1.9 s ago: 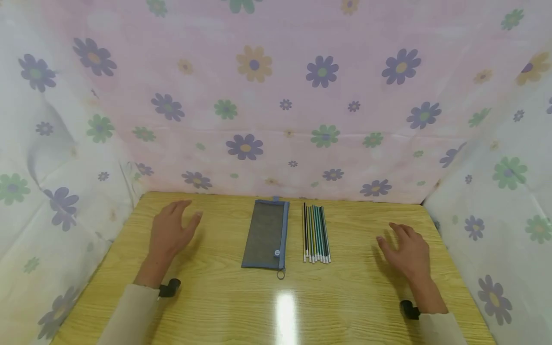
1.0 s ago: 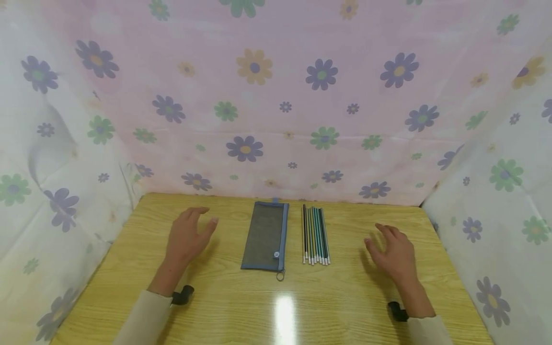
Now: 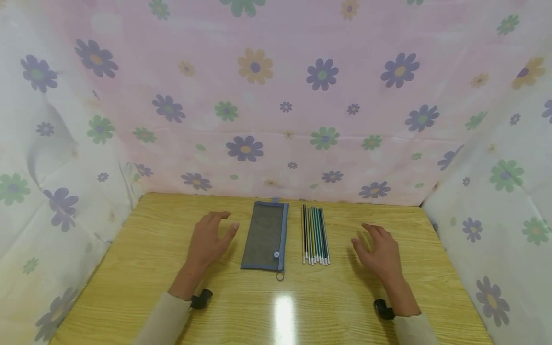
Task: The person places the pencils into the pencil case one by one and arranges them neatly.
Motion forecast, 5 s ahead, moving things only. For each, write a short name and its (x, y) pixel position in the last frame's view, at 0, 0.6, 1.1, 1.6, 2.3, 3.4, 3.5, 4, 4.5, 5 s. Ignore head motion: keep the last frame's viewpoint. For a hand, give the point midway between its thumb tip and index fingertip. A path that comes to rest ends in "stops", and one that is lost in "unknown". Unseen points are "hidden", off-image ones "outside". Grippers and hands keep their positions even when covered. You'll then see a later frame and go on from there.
left hand: (228, 220) (242, 222) (254, 227) (266, 231) (278, 234) (280, 233) (281, 233) (281, 232) (281, 232) (276, 237)
right hand: (352, 232) (346, 231) (339, 231) (330, 232) (326, 233) (319, 231) (320, 232) (321, 236) stops

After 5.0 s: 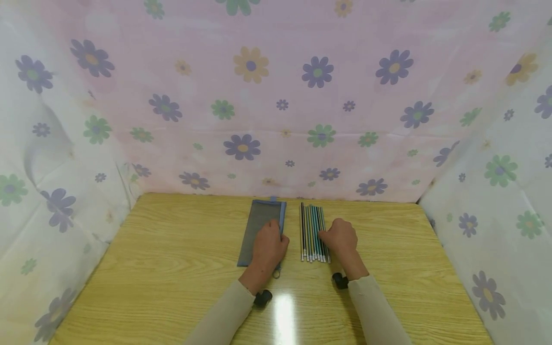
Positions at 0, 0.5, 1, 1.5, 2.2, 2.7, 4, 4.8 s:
green striped pencil: (325, 233) (325, 233) (325, 233) (319, 234) (306, 233) (299, 232) (288, 232) (286, 232)
right hand: (320, 237) (320, 238) (321, 238) (314, 237) (302, 236) (296, 236) (284, 234) (280, 231)

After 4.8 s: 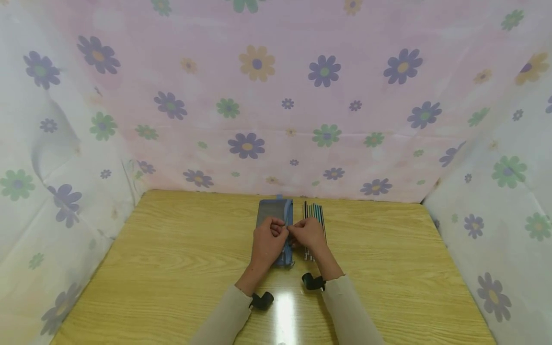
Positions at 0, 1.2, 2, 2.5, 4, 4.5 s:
right hand: (283, 230) (303, 226) (316, 224) (319, 230) (322, 231) (313, 230)

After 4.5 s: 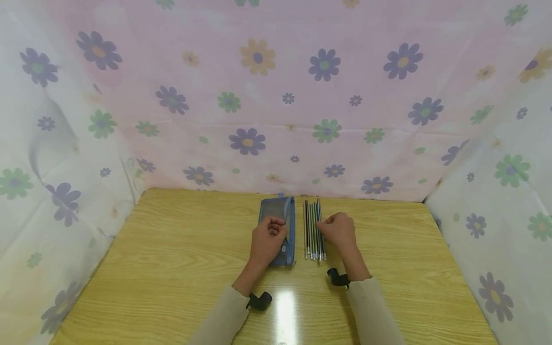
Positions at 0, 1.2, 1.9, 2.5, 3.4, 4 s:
yellow striped pencil: (319, 232) (297, 229) (290, 229) (289, 230) hidden hidden
right hand: (314, 230) (293, 226) (286, 225) (286, 223) (304, 222) (316, 222)

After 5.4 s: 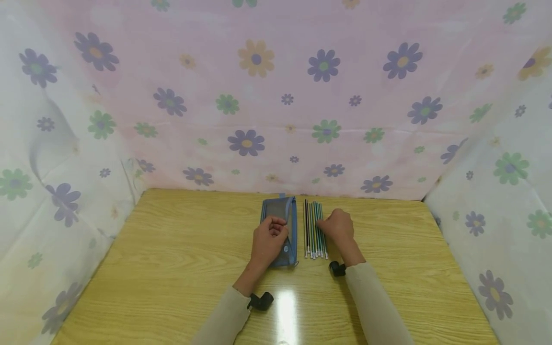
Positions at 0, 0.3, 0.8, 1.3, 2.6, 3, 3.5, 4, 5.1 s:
teal striped pencil: (323, 230) (323, 230) (324, 231) (319, 231) (297, 231) (294, 231) (292, 231) (291, 231) hidden
right hand: (317, 225) (317, 226) (318, 227) (313, 227) (291, 228) (289, 227) (289, 226) (286, 224) (291, 222)

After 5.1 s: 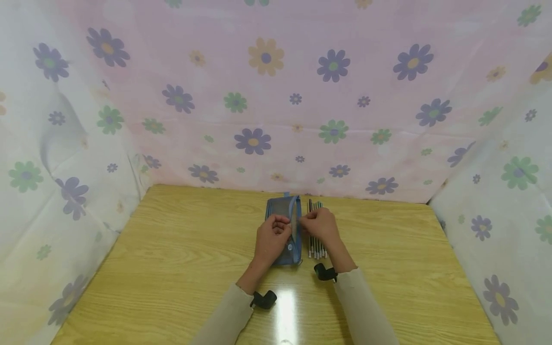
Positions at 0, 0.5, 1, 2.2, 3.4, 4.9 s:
teal striped pencil: hidden (323, 230) (323, 230) (325, 230) (322, 229) (297, 229)
right hand: (296, 221) (307, 220) (315, 222) (320, 225) (316, 226) (293, 227)

